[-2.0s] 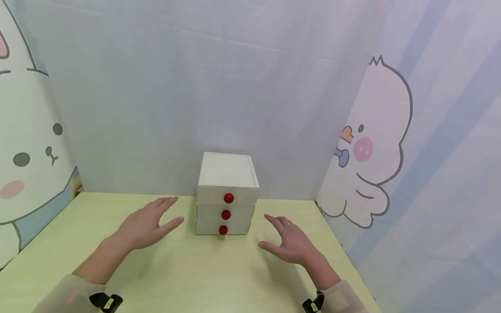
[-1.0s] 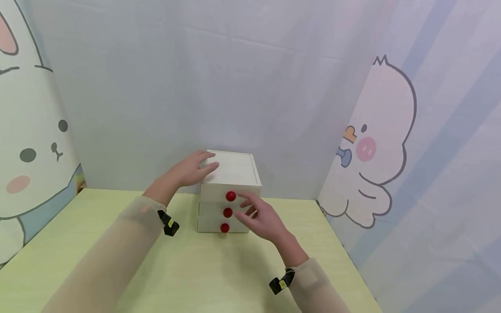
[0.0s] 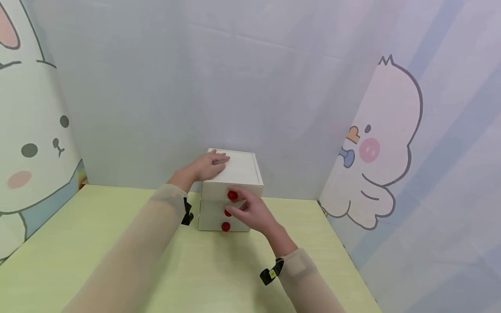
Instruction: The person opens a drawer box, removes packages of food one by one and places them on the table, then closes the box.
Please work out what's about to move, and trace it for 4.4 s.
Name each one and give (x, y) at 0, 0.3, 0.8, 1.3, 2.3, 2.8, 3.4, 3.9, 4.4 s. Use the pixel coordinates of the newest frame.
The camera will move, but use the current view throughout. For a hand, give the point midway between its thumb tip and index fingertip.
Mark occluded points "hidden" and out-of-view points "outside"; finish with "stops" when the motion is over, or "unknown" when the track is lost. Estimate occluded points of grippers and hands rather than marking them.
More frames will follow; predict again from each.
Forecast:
white drawer with red knob: (232, 192) (232, 192) (232, 192) (232, 192) (232, 196) (232, 199) (232, 201) stops
right hand: (227, 200) (226, 198) (225, 196) (225, 198) (224, 203) (224, 206) (224, 210) (225, 213) (225, 215)

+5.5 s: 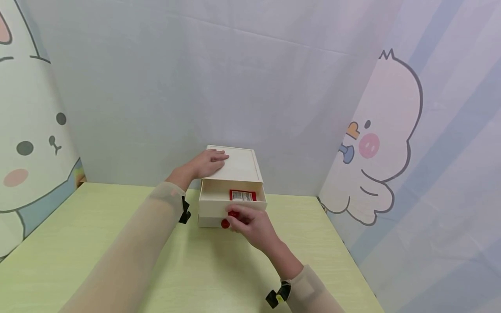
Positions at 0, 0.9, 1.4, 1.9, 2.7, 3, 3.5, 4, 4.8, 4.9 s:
white drawer with red knob: (232, 207) (232, 211) (232, 214) (233, 217) (233, 221) (233, 223) stops
right hand: (224, 220) (224, 226) (225, 231) (225, 236) (226, 243) (225, 245) (224, 248) (224, 250) (235, 220) (233, 213)

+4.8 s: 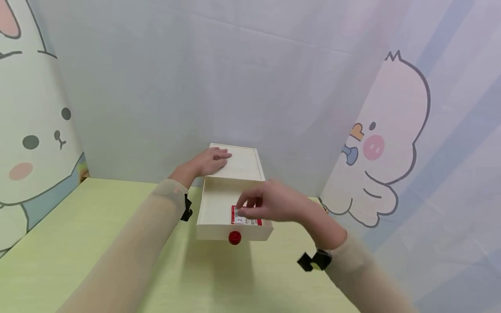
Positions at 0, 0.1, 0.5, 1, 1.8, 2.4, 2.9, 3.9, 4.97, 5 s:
red food packet with white label: (247, 217) (247, 217) (247, 217) (247, 217) (250, 214) (247, 207) (251, 201) (265, 169) (291, 172) (291, 173)
right hand: (239, 218) (237, 212) (234, 205) (235, 215) (240, 215) (239, 203) (247, 194) (273, 163) (301, 170) (301, 171)

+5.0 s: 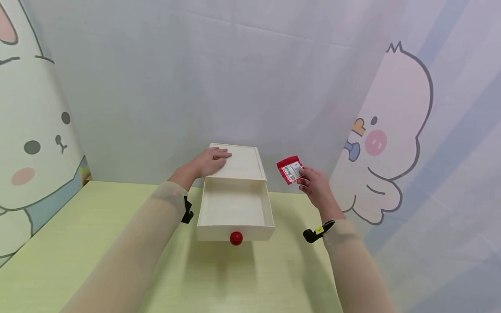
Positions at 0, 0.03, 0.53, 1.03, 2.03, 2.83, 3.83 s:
red food packet with white label: (291, 170) (291, 171) (284, 186) (275, 195) (273, 202) stops
right hand: (301, 168) (301, 169) (295, 186) (284, 197) (280, 204) (279, 201) (277, 180)

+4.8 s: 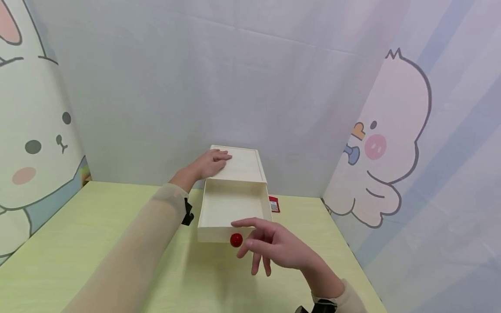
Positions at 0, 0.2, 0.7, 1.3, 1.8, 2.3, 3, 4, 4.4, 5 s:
white drawer with red knob: (236, 226) (236, 226) (236, 225) (236, 224) (235, 219) (236, 214) (236, 207) (235, 197) (236, 193) (235, 190)
right hand: (239, 239) (233, 249) (228, 250) (227, 244) (227, 236) (227, 229) (227, 219) (226, 205) (227, 200) (227, 196)

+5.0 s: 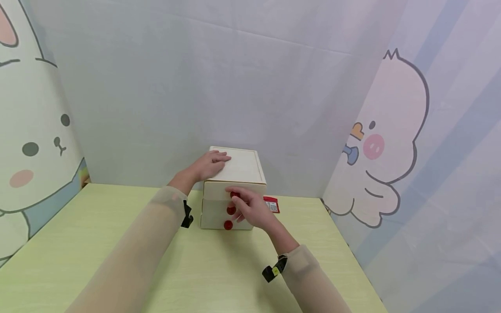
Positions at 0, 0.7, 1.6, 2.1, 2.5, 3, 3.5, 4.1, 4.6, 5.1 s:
white drawer with red knob: (229, 208) (229, 208) (229, 208) (231, 207) (231, 207) (231, 208) (232, 212) (232, 215) (232, 217) (232, 221)
right hand: (226, 197) (227, 196) (225, 214) (225, 212) (224, 212) (224, 214) (225, 219) (224, 225) (224, 229) (224, 233)

